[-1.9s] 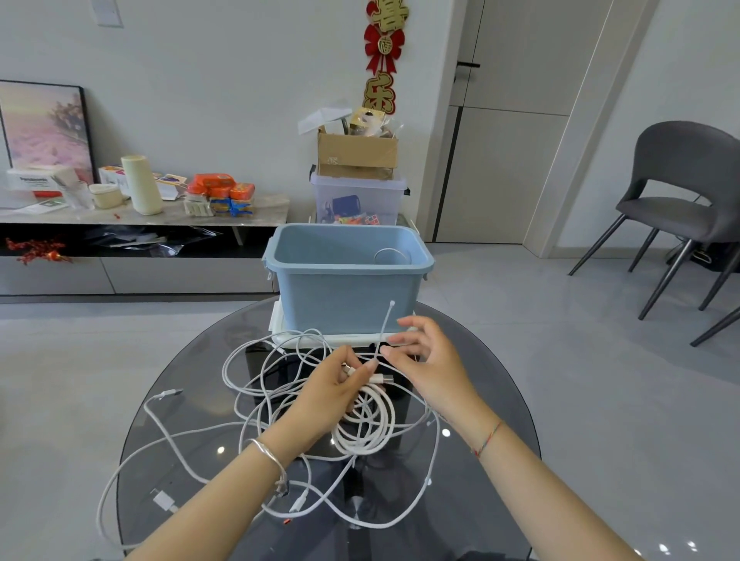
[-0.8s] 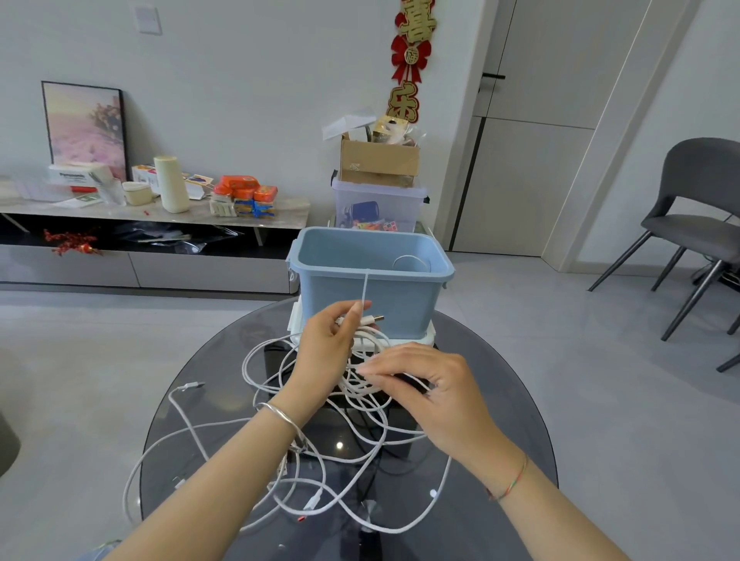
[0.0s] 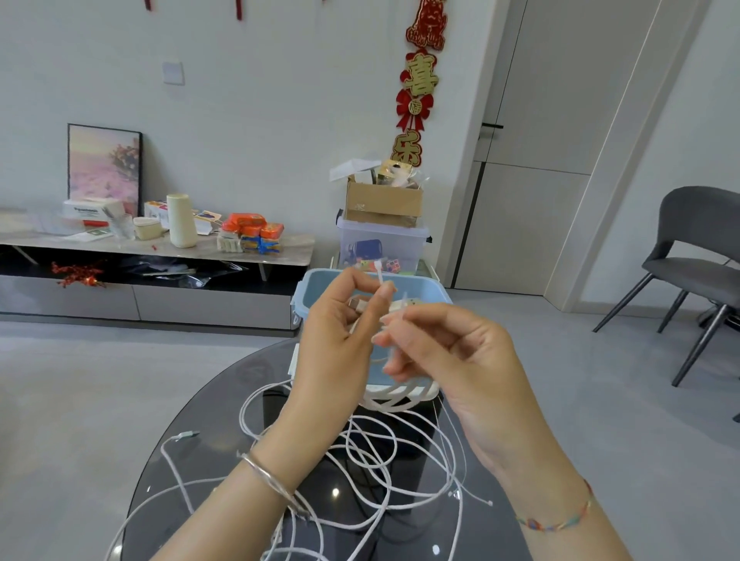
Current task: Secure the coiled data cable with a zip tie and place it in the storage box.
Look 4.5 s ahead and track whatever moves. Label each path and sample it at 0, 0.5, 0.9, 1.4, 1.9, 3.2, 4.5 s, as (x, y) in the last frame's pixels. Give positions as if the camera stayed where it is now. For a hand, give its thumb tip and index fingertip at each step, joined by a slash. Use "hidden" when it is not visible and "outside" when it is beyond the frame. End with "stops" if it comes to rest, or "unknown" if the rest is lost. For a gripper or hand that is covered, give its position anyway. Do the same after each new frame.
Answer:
coiled white data cable: (391, 368) (396, 370) (389, 372) (386, 383) (394, 385) (401, 388) (411, 395)
white zip tie: (382, 287) (405, 298) (396, 302) (399, 308) (408, 308) (413, 315) (422, 316)
left hand: (389, 289)/(387, 310) (393, 294)/(398, 321) (382, 287)/(397, 307) (391, 305)/(409, 305) (405, 304)/(416, 312) (412, 313)/(422, 320) (423, 327)/(442, 326)
right hand: (394, 335)/(380, 328) (401, 316)/(402, 341) (409, 331)/(400, 363) (404, 333)/(396, 363) (399, 338)/(407, 362) (416, 336)/(404, 358) (427, 329)/(412, 353)

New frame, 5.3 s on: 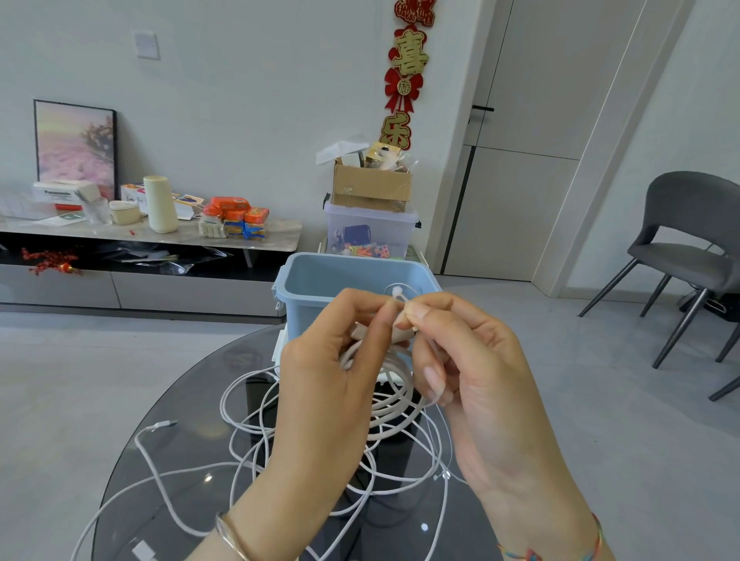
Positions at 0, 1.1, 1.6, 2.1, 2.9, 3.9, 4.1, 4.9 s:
coiled white data cable: (391, 391) (395, 392) (398, 394) (383, 395) (382, 414) (381, 384) stops
white zip tie: (400, 297) (403, 298) (406, 298) (386, 304) (405, 322) (403, 301) (407, 301) (411, 320)
left hand: (400, 306)/(416, 316) (407, 305)/(421, 319) (410, 305)/(421, 319) (374, 307)/(387, 322) (414, 334)/(413, 351) (398, 292)/(410, 306) (401, 294)/(410, 305) (399, 311)/(418, 310)
right hand: (407, 311)/(398, 338) (406, 307)/(401, 341) (403, 309)/(406, 340) (406, 295)/(401, 313) (414, 312)/(391, 321) (403, 314)/(386, 348) (406, 315)/(396, 345) (407, 300)/(404, 317)

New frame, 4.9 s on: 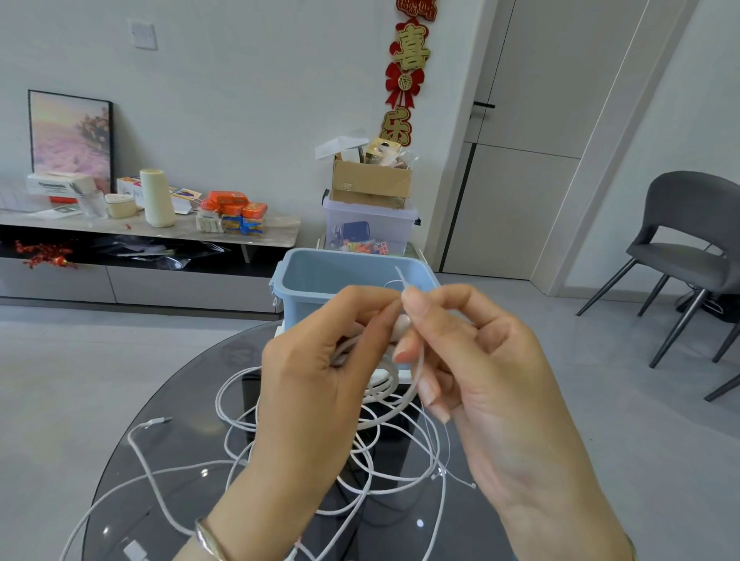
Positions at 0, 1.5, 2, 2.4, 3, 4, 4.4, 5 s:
coiled white data cable: (384, 382) (353, 397) (345, 374) (350, 376) (352, 393) (355, 399) (349, 403) (337, 381)
white zip tie: (413, 318) (368, 316) (358, 312) (361, 313) (371, 305) (365, 307) (368, 296) (367, 284)
left hand: (400, 308)/(420, 307) (357, 311)/(378, 335) (343, 297)/(358, 318) (342, 299)/(359, 322) (359, 305)/(366, 334) (367, 315)/(381, 330) (359, 328)/(378, 336) (344, 325)/(359, 325)
right hand: (410, 297)/(406, 315) (361, 288)/(364, 296) (364, 294)/(362, 295) (371, 286)/(368, 298) (385, 264)/(388, 279) (369, 267)/(376, 281) (391, 235)/(391, 255) (400, 214)/(400, 228)

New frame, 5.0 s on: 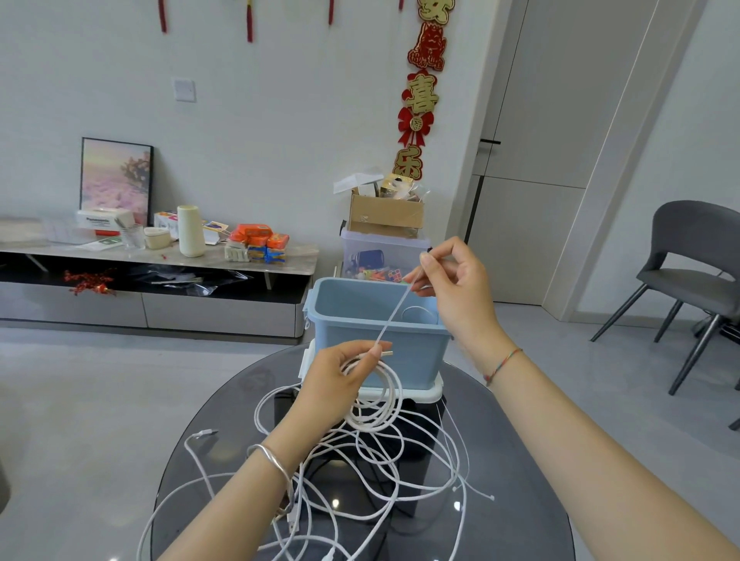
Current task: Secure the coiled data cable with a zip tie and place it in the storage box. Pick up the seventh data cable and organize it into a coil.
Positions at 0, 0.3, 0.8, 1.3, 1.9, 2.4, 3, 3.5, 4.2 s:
coiled white data cable: (371, 393) (356, 346) (358, 299) (355, 327) hidden hidden hidden hidden hidden
white zip tie: (397, 310) (391, 288) (401, 279) hidden hidden hidden hidden hidden hidden
long white data cable: hidden hidden hidden hidden hidden (362, 444) (355, 329) (374, 285) (360, 270)
left hand: (377, 344)/(389, 345) (370, 307)/(373, 313) (381, 281)/(371, 287) (370, 314)/(363, 312) (362, 323)/(360, 318) (344, 439)/(341, 427) (342, 353)/(353, 348) (350, 313)/(350, 317) (355, 284)/(363, 286)
right hand: (424, 253)/(424, 265) (440, 256)/(439, 266) (426, 284)/(429, 286) (406, 327)/(408, 328) (403, 322)/(400, 324) (375, 458)/(377, 454) (382, 289)/(376, 286) (427, 242)/(417, 242) (367, 299)/(377, 285)

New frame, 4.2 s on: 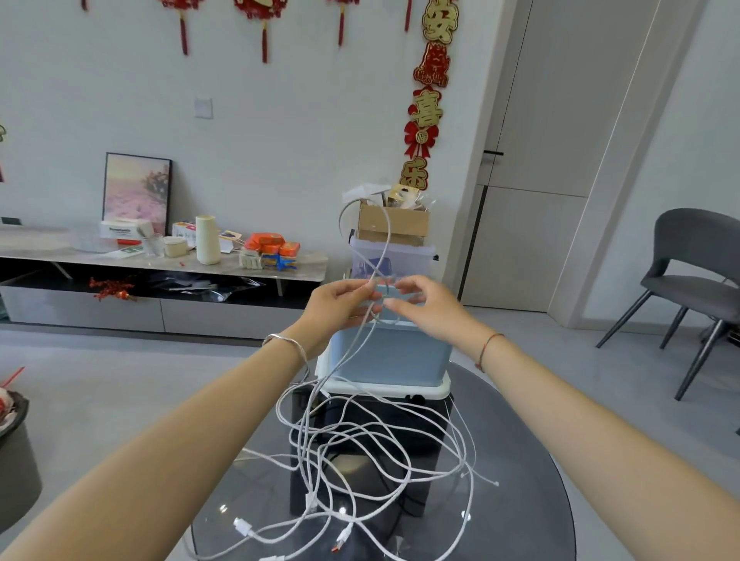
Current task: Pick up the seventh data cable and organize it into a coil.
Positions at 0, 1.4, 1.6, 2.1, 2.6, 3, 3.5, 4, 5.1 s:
long white data cable: (377, 272) (373, 217) (384, 180) (377, 186) (382, 181) (359, 204) (382, 212) (370, 197) (424, 212)
left hand: (373, 284)/(379, 286) (361, 203)/(376, 218) (353, 200)/(367, 216) (337, 174)/(351, 189) (354, 199)/(366, 216) (351, 205)/(363, 220) (365, 228)/(370, 249) (359, 221)/(364, 240) (346, 176)/(368, 197)
right hand: (383, 297)/(392, 286) (386, 203)/(382, 203) (416, 178)/(408, 183) (364, 202)/(381, 147) (414, 174)/(403, 184) (359, 208)/(354, 168) (409, 232)/(404, 231) (403, 187)/(391, 205) (382, 162)/(377, 182)

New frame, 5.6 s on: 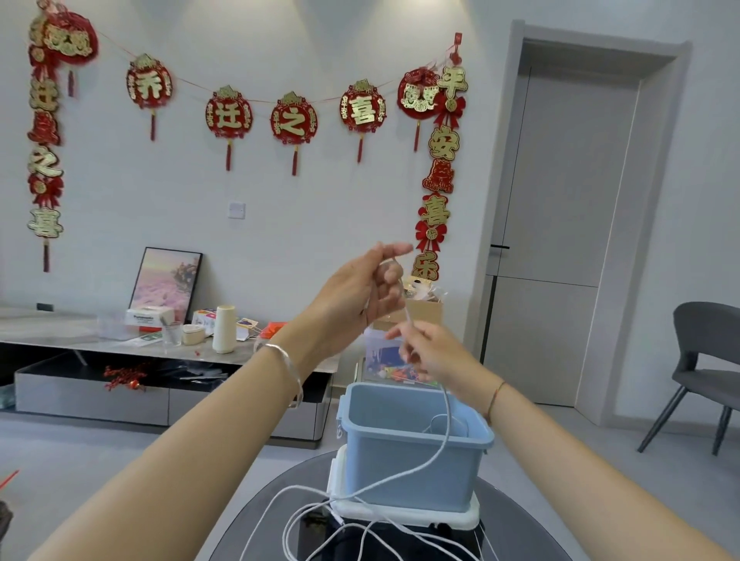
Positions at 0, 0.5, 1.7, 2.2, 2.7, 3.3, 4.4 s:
long white data cable: (410, 330) (398, 350) (395, 346) (412, 321) (375, 330) (378, 321) (402, 354)
left hand: (383, 242)/(414, 252) (400, 284)/(423, 312) (396, 291)/(413, 329) (424, 301)/(429, 343) (358, 260)/(397, 267) (371, 275)/(408, 292) (421, 320)/(405, 362)
right hand: (398, 323)/(385, 340) (386, 350)/(407, 365) (401, 345)/(407, 359) (444, 307)/(446, 307) (380, 382)/(361, 374) (399, 367)/(415, 329) (432, 323)/(431, 351)

